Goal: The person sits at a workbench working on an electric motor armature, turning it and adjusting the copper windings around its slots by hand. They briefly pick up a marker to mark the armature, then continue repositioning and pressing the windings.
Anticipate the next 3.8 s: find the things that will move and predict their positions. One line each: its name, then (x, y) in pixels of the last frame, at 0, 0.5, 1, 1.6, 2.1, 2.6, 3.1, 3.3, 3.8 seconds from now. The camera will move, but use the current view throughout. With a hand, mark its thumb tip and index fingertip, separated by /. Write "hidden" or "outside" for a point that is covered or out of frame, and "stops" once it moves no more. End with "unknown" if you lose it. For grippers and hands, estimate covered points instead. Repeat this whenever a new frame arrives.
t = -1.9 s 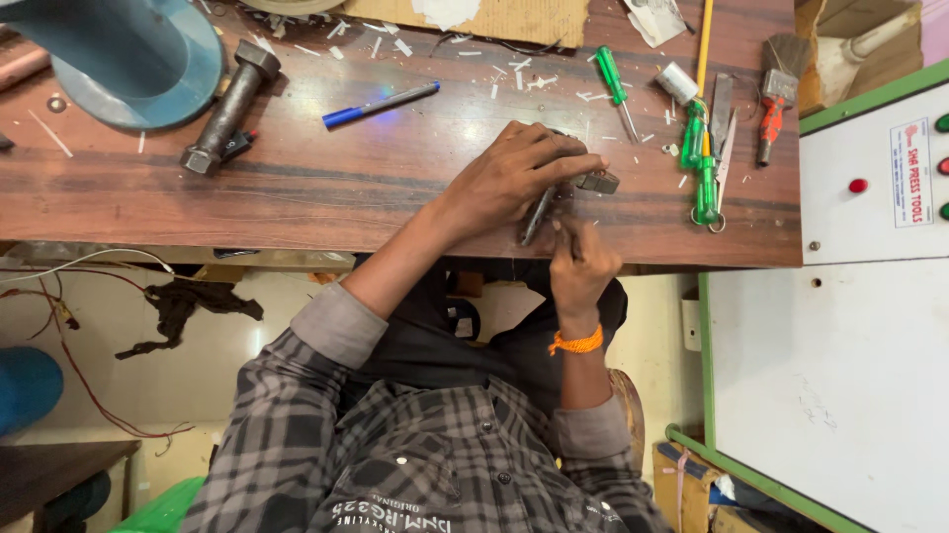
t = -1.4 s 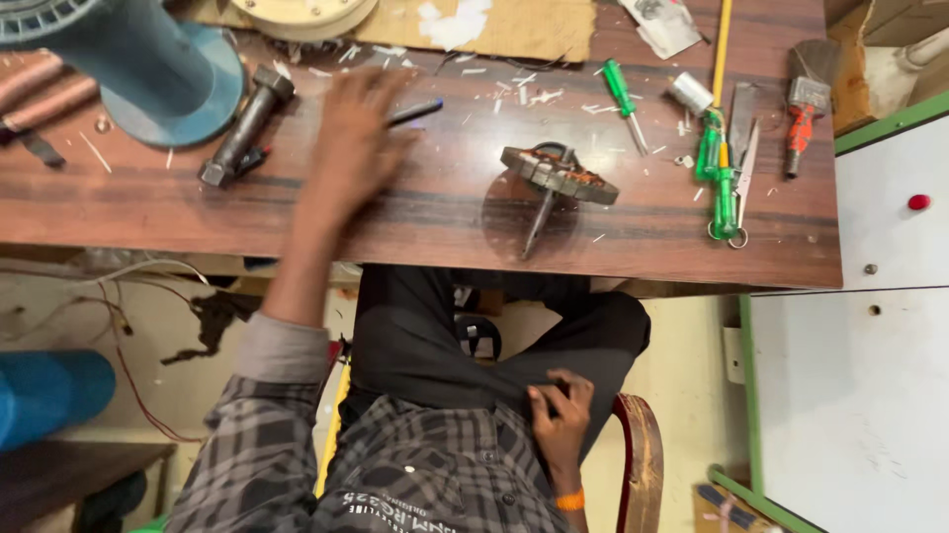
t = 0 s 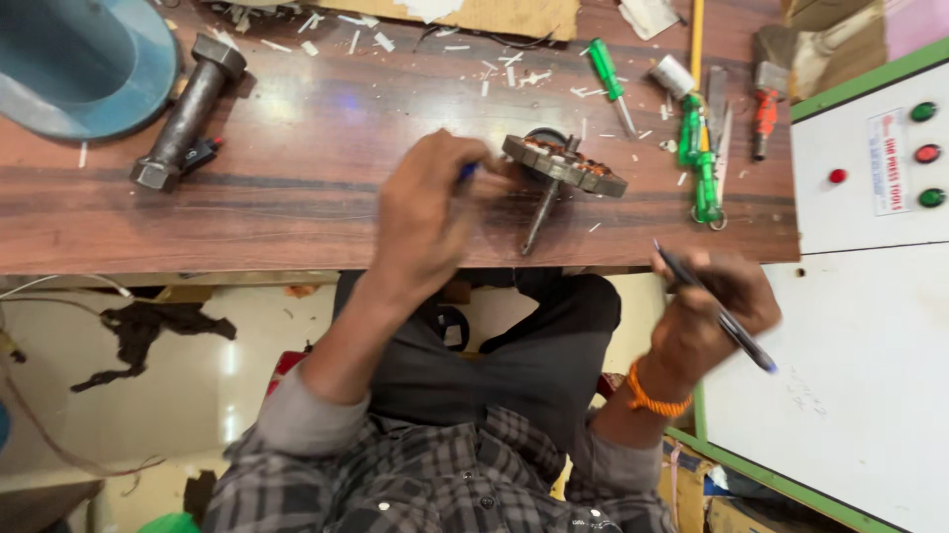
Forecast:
grey marker pen: (716, 308) (683, 227) (676, 228) (676, 216) (685, 244) (669, 250) (596, 241) (591, 239) (578, 284)
blue marker cap: (467, 173) (535, 147) (534, 156) (534, 152) (532, 149) (506, 179) (513, 209) (514, 221) (509, 274)
left hand: (514, 186)/(497, 151) (570, 201)/(591, 167) (571, 204)/(592, 169) (570, 201)/(589, 168) (567, 214)/(586, 159) (502, 163)/(509, 167) (514, 186)/(514, 191) (515, 200)/(514, 202) (507, 242)/(525, 206)
right hand: (692, 300)/(701, 266) (607, 201)/(624, 194) (597, 204)/(612, 188) (598, 200)/(613, 184) (607, 228)/(619, 209) (622, 232)/(626, 221) (541, 228)/(553, 209) (531, 230)/(538, 213) (552, 278)/(555, 273)

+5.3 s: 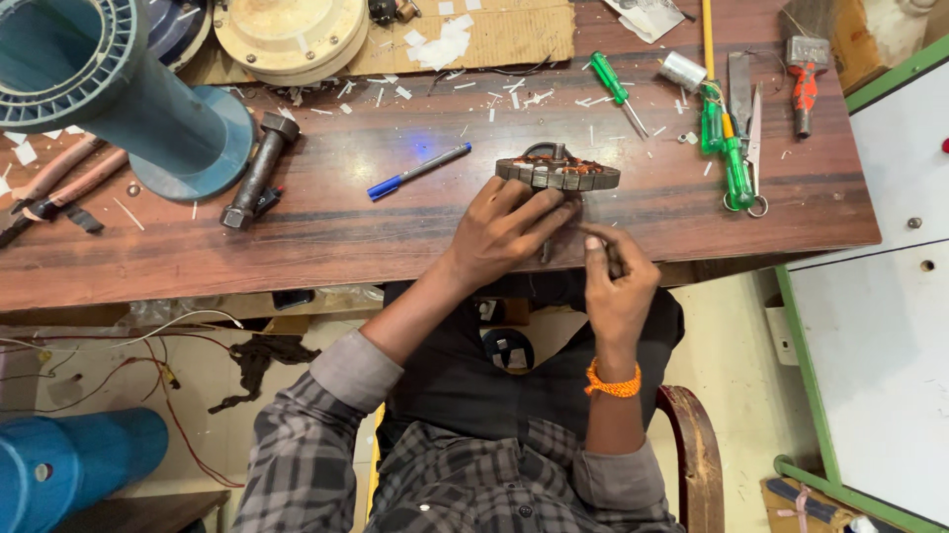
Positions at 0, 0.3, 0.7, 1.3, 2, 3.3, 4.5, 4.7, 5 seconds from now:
motor armature with copper windings: (558, 173) (560, 172) (564, 168) (572, 177) (571, 171) (571, 176) (571, 165) (580, 165) (564, 170)
left hand: (551, 228)/(570, 201) (559, 224)/(560, 207) (569, 191)/(568, 191) (571, 194)/(592, 119) (561, 212)/(572, 198) (578, 197)/(601, 134) (572, 204)/(576, 201) (581, 187)/(582, 188) (599, 212)/(601, 174)
right hand: (590, 239)/(589, 228) (610, 219)/(616, 208) (597, 126)/(605, 121) (652, 174)/(650, 171) (579, 243)/(580, 233) (628, 195)/(632, 192) (574, 121)/(562, 94) (580, 103)/(568, 71) (646, 118)/(656, 110)

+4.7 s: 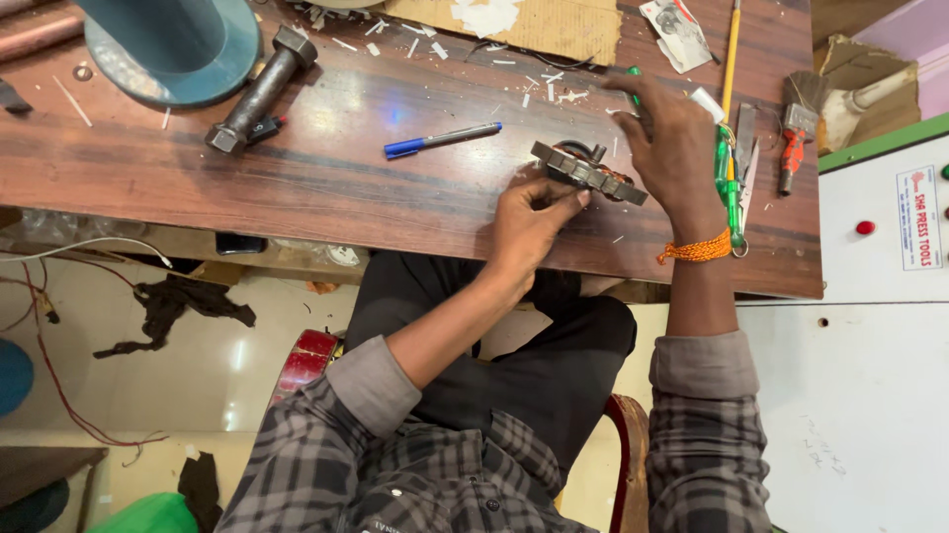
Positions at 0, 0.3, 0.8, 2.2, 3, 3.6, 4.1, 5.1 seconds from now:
left hand: (587, 195)/(585, 196) (613, 224)/(634, 189) (586, 201)/(639, 127) (585, 209)/(571, 205) (591, 191)/(638, 150) (585, 248)/(604, 220) (581, 210)/(569, 205) (587, 206)/(631, 141)
right hand: (608, 114)/(609, 79) (659, 144)/(670, 139) (639, 221)/(643, 221) (618, 178)/(628, 176) (669, 191)/(669, 188) (600, 248)/(601, 241) (626, 184)/(632, 181) (632, 222)/(636, 221)

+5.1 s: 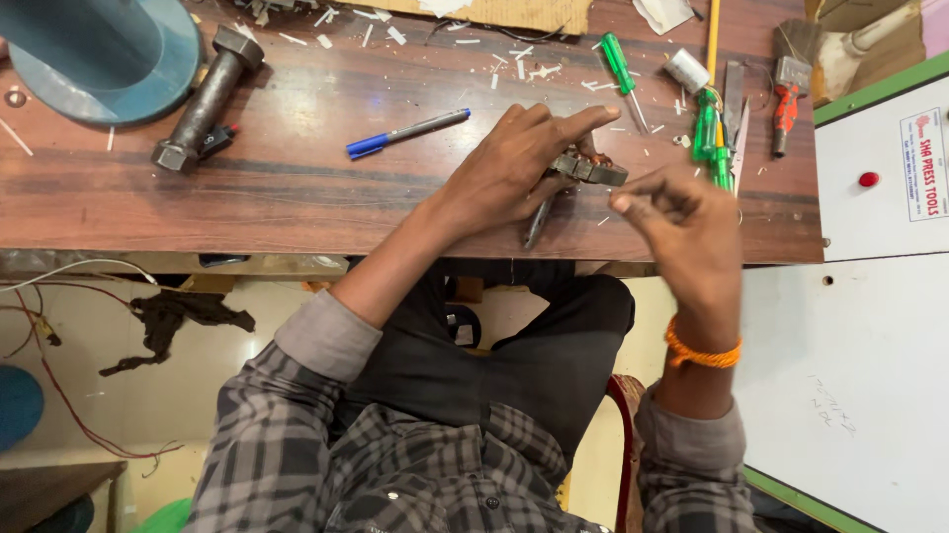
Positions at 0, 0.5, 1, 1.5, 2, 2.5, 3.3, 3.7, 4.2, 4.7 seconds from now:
left hand: (569, 186)/(606, 115) (564, 223)/(571, 195) (555, 192)/(539, 185) (563, 188)/(547, 189) (577, 183)/(632, 112) (555, 195)/(620, 165) (567, 196)/(552, 192) (570, 196)/(558, 196) (574, 215)/(592, 188) (566, 193)/(628, 114)
right hand: (616, 200)/(620, 198) (574, 240)/(576, 235) (607, 146)/(618, 146) (606, 117)/(612, 111) (674, 151)/(679, 152) (571, 232)/(573, 227) (599, 136)/(606, 127) (608, 127)/(613, 122) (621, 132)/(623, 128) (597, 227)/(603, 219)

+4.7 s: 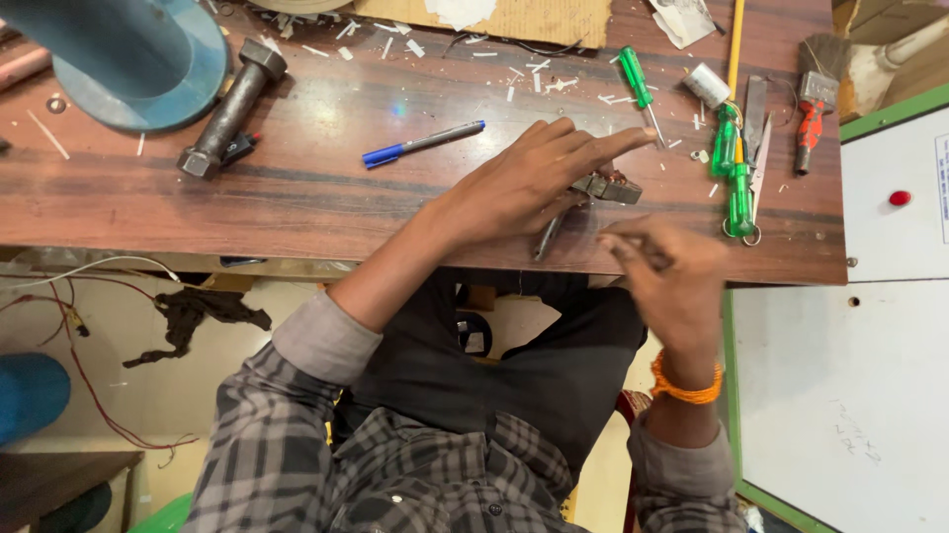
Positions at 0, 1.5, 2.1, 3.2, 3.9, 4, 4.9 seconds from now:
motor armature with copper windings: (586, 184) (581, 170) (588, 180) (586, 164) (591, 180) (593, 181) (575, 167)
left hand: (580, 206)/(645, 131) (591, 223)/(614, 190) (573, 225)/(612, 206) (587, 186)/(583, 190) (596, 198)/(644, 123) (591, 199)/(648, 132) (578, 201)/(567, 205)
right hand: (611, 241)/(618, 233) (656, 153)/(660, 153) (588, 230)/(592, 224) (625, 142)/(631, 139) (655, 219)/(656, 214) (617, 229)/(623, 222) (615, 150)/(620, 142)

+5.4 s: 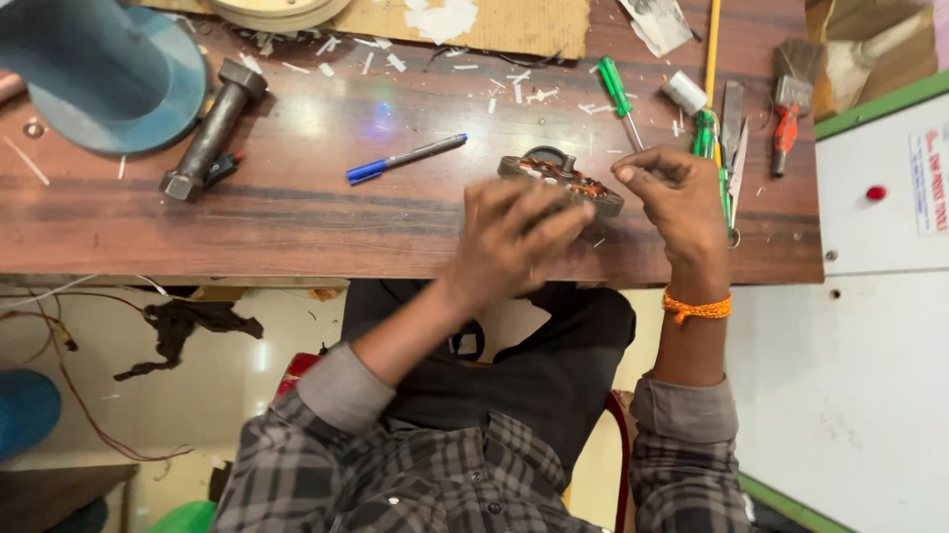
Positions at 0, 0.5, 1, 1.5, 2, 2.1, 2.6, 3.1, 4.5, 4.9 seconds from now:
motor armature with copper windings: (562, 182) (561, 204) (557, 207) (545, 200) (542, 212) (546, 211) (560, 205) (552, 205) (557, 206) (552, 195)
left hand: (563, 239)/(581, 217) (546, 225)/(578, 173) (543, 241)/(581, 228) (543, 251)/(540, 244) (546, 246)/(538, 250) (546, 243)/(538, 244) (557, 246)/(589, 191) (552, 278)/(562, 249) (541, 226)/(581, 165) (539, 250)/(558, 231)
right hand: (619, 172)/(620, 171) (594, 253)/(608, 252) (557, 266)/(563, 262) (570, 296)/(572, 289) (576, 194)/(581, 186) (579, 182)/(583, 179) (599, 255)/(601, 249) (557, 281)/(563, 273) (574, 259)/(575, 253) (548, 272)/(553, 260)

